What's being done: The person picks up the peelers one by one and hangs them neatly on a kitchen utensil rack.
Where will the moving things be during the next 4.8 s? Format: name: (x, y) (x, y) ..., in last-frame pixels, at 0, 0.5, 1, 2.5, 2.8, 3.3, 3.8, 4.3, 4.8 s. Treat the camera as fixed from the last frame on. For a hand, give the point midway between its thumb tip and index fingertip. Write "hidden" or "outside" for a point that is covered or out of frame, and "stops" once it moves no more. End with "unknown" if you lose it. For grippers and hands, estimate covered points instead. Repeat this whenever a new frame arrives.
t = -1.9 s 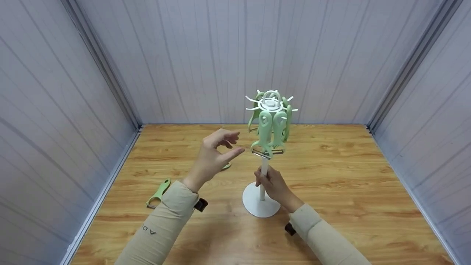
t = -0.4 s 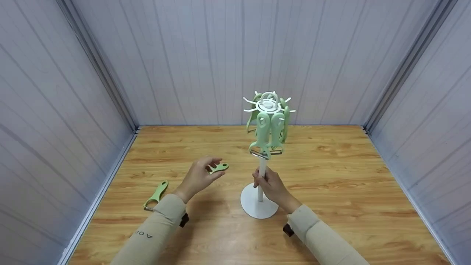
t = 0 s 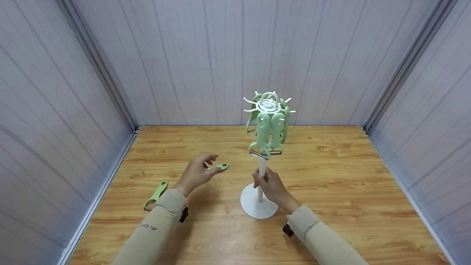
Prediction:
light green peeler: (216, 169) (216, 169) (218, 168) (217, 164) (215, 162) (214, 160) (214, 159) (217, 151) (221, 140)
left hand: (218, 162) (216, 160) (217, 162) (216, 165) (214, 162) (215, 162) (215, 159) (218, 151) (220, 141)

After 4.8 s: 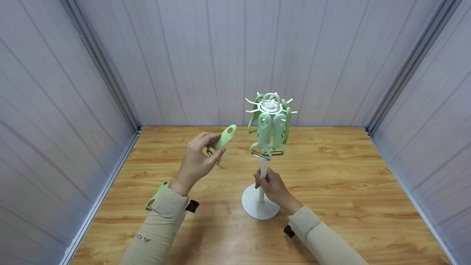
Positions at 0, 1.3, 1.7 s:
light green peeler: (223, 141) (229, 124) (242, 125)
left hand: (222, 142) (228, 126) (240, 126)

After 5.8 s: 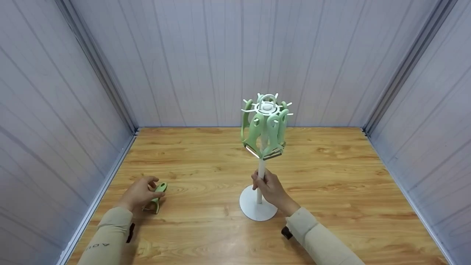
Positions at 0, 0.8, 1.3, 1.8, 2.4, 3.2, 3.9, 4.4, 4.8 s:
light green peeler: (156, 197) (157, 195) (160, 189) (168, 180) (177, 174) (186, 166) (195, 161) (200, 154) (204, 150)
left hand: (160, 186) (161, 194) (162, 185) (169, 176) (179, 170) (187, 163) (196, 158) (202, 152) (205, 147)

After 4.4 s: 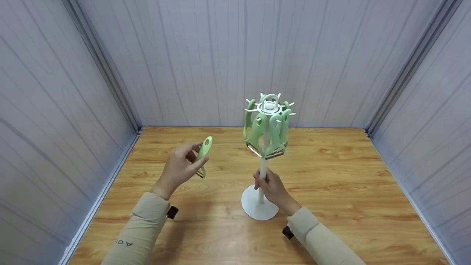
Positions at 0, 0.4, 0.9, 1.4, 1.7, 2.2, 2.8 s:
light green peeler: (202, 153) (207, 149) (210, 142) (214, 137) (218, 133) (227, 127) (241, 126)
left hand: (204, 151) (208, 146) (212, 139) (215, 134) (220, 130) (229, 124) (242, 122)

